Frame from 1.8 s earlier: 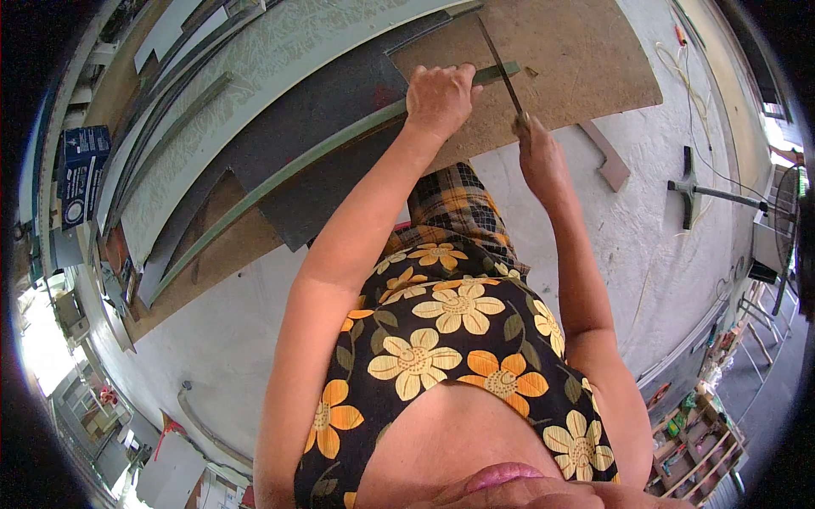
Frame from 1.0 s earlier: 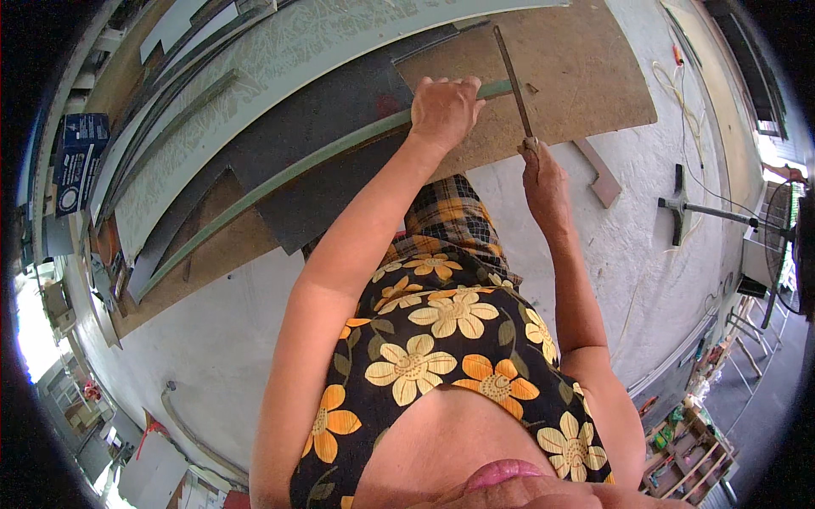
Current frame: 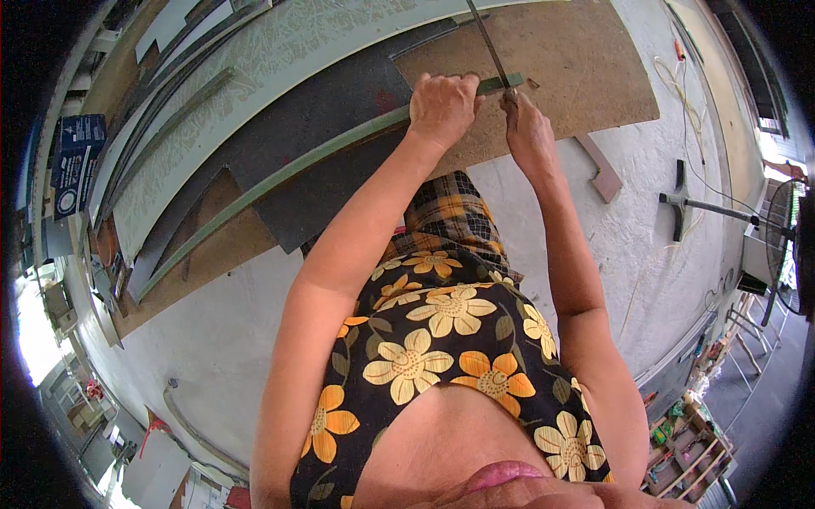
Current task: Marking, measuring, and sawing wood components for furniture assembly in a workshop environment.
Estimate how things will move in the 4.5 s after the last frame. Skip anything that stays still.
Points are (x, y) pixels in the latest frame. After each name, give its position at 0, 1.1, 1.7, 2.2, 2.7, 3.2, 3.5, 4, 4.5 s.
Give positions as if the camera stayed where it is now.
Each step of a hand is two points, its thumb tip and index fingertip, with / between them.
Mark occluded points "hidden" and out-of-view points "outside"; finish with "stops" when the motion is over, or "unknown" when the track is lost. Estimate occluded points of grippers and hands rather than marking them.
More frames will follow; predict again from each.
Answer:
hacksaw blade with wrapped handle: (494, 57) (544, 104) (514, 91) (512, 93) (506, 73) (513, 87) stops
right hand: (510, 110)/(513, 108) (543, 164)/(539, 158) (527, 141)/(526, 144) (527, 142)/(525, 144) (521, 122)/(519, 121) (525, 131)/(524, 132) stops

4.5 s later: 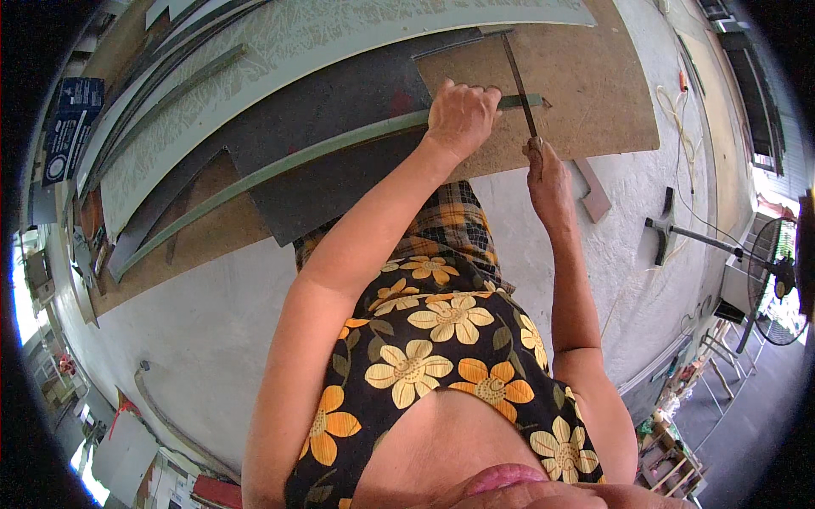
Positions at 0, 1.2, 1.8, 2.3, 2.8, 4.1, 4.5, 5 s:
right hand: (534, 151)/(533, 151) (532, 147)/(530, 143) (532, 153)/(528, 152) (532, 144)/(528, 144) (529, 136)/(525, 134) (540, 163)/(537, 164) (534, 156)/(530, 156) (531, 145)/(528, 143)

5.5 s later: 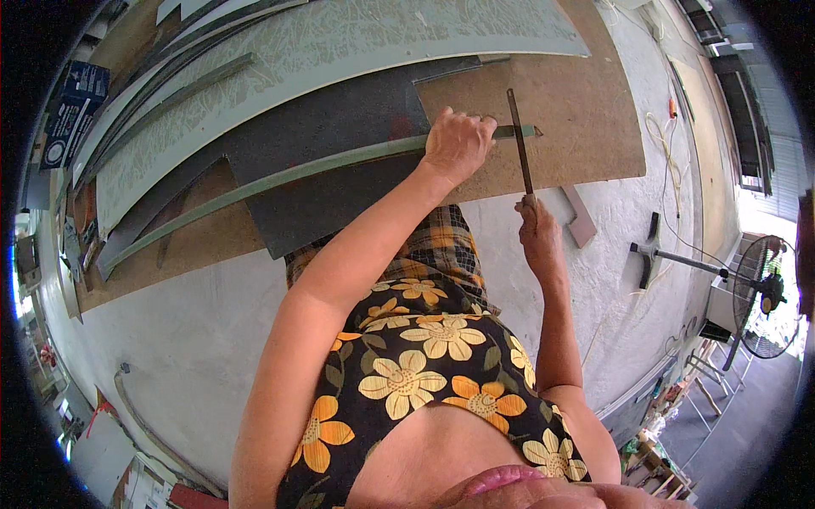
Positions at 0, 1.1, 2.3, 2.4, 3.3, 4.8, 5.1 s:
hacksaw blade with wrapped handle: (523, 159) (512, 111) (527, 96) (528, 95) (531, 129) (519, 134) (516, 122)
long green wood strip: (330, 162) (328, 159) (276, 163) (277, 162) (326, 163) stops
left hand: (491, 144)/(482, 134) (492, 140)/(481, 132) (500, 128)/(495, 125) (499, 128)/(494, 126) (492, 144)/(485, 128) stops
right hand: (529, 206)/(524, 205) (519, 161)/(516, 161) (527, 143)/(517, 142) (526, 144)/(516, 143) (530, 178)/(525, 179) (523, 180)/(520, 180) (520, 169)/(515, 170)

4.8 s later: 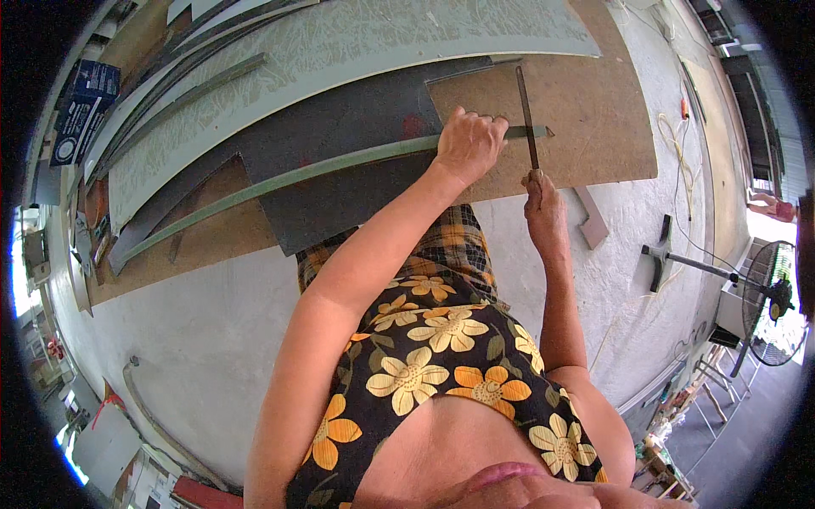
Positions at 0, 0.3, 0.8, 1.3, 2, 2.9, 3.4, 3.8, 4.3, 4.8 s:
hacksaw blade with wrapped handle: (530, 134) (527, 122) (529, 133) (529, 135) (526, 116) (535, 138) (529, 137) stops

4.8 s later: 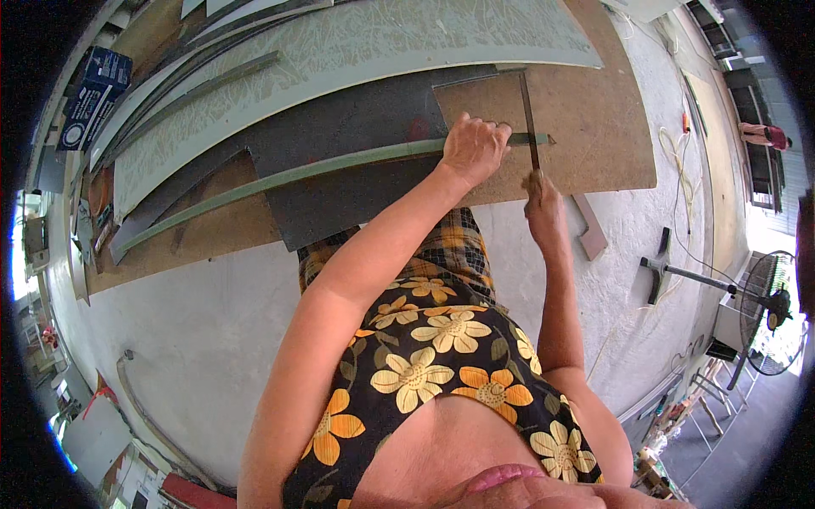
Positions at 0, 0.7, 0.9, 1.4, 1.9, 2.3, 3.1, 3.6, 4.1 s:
hacksaw blade with wrapped handle: (531, 137) (555, 150) (550, 140) (533, 143) (529, 125) (531, 121) (537, 167) (547, 162) (547, 154)
long green wood strip: (345, 160) (342, 161) (343, 160) (344, 160) (348, 159) (344, 157) (324, 168) (315, 159) (305, 159)
left hand: (505, 148)/(497, 140) (505, 149)/(497, 136) (506, 149)/(499, 133) (507, 148)/(496, 139) (507, 151)/(498, 141) (508, 151)/(501, 141) (509, 150)/(499, 143) (513, 140)/(507, 138) (483, 147)/(476, 119)
right hand: (532, 183)/(527, 182) (550, 203)/(546, 204) (551, 191)/(547, 195) (536, 192)/(533, 187) (536, 169)/(532, 167) (536, 164)/(533, 168) (538, 213)/(530, 204) (547, 206)/(540, 204) (546, 193)/(538, 206)

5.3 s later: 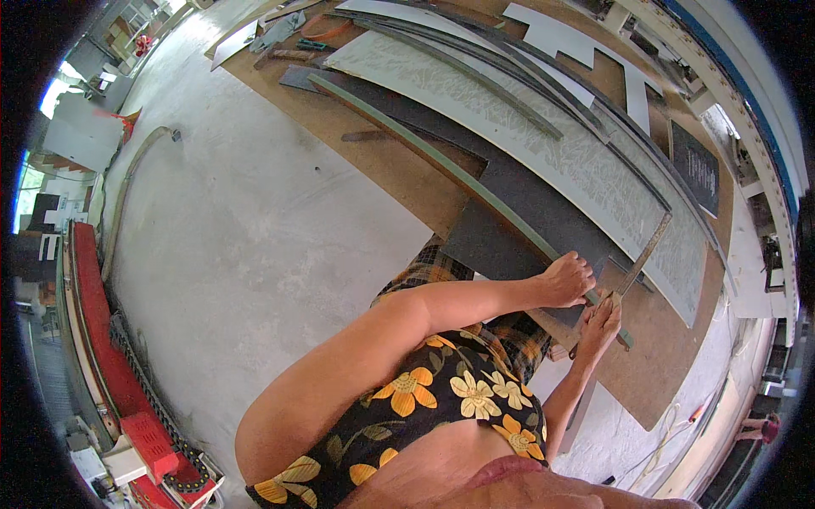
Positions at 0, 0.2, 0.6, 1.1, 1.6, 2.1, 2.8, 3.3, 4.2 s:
hacksaw blade with wrapped handle: (637, 267) (640, 283) (649, 309) (632, 330) (607, 314) (605, 309) (602, 314) (604, 315) (598, 320)
long green wood strip: (484, 192) (483, 192) (479, 189) (498, 200) (504, 204) stops
left hand: (580, 303)/(582, 283) (579, 301)/(581, 282) (572, 295)/(575, 278) (552, 263)/(557, 245) (587, 297)/(596, 276) (590, 298)/(589, 282) stops
right hand: (606, 299)/(602, 292) (609, 314)/(602, 307) (615, 338)/(610, 329) (602, 355)/(597, 348) (584, 345)/(581, 343) (582, 341)/(581, 338) (578, 345)/(579, 341) (579, 347)/(582, 340) (570, 346)/(573, 340)

